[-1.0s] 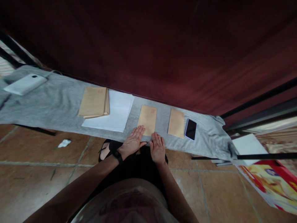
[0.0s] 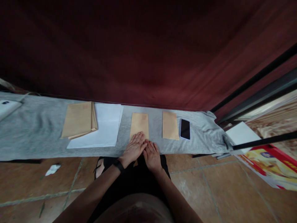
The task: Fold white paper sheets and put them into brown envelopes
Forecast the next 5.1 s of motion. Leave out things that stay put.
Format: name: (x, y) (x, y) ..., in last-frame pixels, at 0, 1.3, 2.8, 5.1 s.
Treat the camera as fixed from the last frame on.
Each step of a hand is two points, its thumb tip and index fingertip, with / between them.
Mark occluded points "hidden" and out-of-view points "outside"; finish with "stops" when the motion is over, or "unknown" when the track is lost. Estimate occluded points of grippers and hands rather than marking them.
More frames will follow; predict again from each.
left hand: (145, 145)/(144, 135) (147, 124)/(149, 119) (145, 150)/(146, 138) (137, 141)/(135, 134)

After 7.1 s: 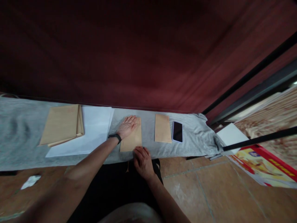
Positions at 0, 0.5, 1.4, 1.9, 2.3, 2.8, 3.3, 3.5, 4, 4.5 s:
left hand: (136, 125)/(137, 119) (139, 130)/(141, 124) (136, 160)/(139, 148) (133, 164)/(134, 151) (130, 165)/(129, 151) (127, 167)/(131, 152) (129, 166)/(130, 151) (129, 166)/(127, 151) (127, 165)/(127, 151) (127, 164)/(127, 150)
right hand: (136, 159)/(133, 151) (136, 160)/(133, 151) (141, 157)/(136, 151) (136, 159)/(135, 150) (141, 158)/(139, 149) (132, 160)/(132, 151) (138, 159)/(137, 150) (140, 159)/(139, 149) (142, 151)/(140, 147) (135, 147)/(134, 150)

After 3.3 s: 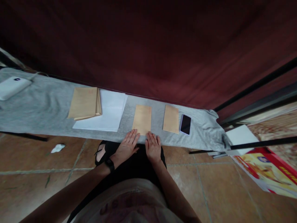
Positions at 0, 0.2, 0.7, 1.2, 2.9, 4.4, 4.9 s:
brown envelope: (142, 120) (142, 120) (142, 120) (143, 118) hidden (173, 119) (173, 119)
white paper sheet: (105, 111) (105, 111) (105, 111) (105, 111) (105, 111) (114, 116) (136, 130)
left hand: (138, 146)/(140, 134) (138, 146)/(138, 134) (137, 145)/(137, 133) (137, 144)/(137, 133) (135, 142)/(137, 134) (127, 132)/(131, 128) (146, 152)/(151, 150)
right hand: (147, 142)/(147, 134) (149, 142)/(148, 134) (150, 136)/(149, 133) (145, 131)/(144, 134) unknown

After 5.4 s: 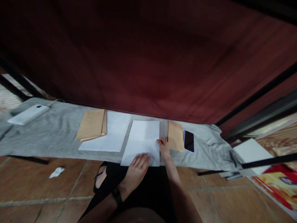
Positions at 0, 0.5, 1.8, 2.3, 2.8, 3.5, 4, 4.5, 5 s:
left hand: (145, 166)/(151, 159) (137, 162)/(144, 154) (140, 131)/(138, 124) (140, 130)/(137, 123) (145, 146)/(145, 138) (133, 161)/(136, 151) (129, 165)/(136, 161) (128, 156)/(131, 154) (132, 142)/(130, 146)

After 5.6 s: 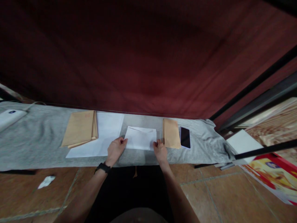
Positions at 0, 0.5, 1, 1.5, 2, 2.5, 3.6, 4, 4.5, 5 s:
left hand: (126, 139)/(125, 145) (128, 137)/(126, 141) (128, 137)/(126, 140) (127, 139)/(125, 143) (127, 140)/(124, 141) (141, 143)/(141, 136) (135, 140)/(133, 132) (145, 139)/(142, 132) (139, 139)/(135, 131) (135, 145)/(134, 136)
right hand: (155, 143)/(155, 143) (155, 140)/(156, 139) (152, 139)/(154, 133) (143, 144)/(144, 136) (142, 144)/(144, 137) (144, 143)/(145, 136) (145, 138)/(150, 131) stops

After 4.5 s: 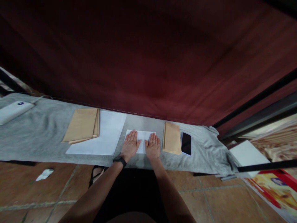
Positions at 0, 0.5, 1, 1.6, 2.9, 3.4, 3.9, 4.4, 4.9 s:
left hand: (139, 141)/(136, 132) (135, 146)/(134, 137) (133, 147)/(134, 138) (135, 146)/(134, 138) (132, 149)/(128, 141) (143, 141)/(142, 133) (139, 141)/(135, 133) stops
right hand: (147, 141)/(152, 134) (147, 141)/(153, 134) (135, 141)/(139, 135) (146, 142)/(152, 135) (148, 145)/(155, 138) (148, 145)/(155, 138) (149, 146)/(155, 138) (139, 140)/(141, 134) (143, 139)/(146, 133)

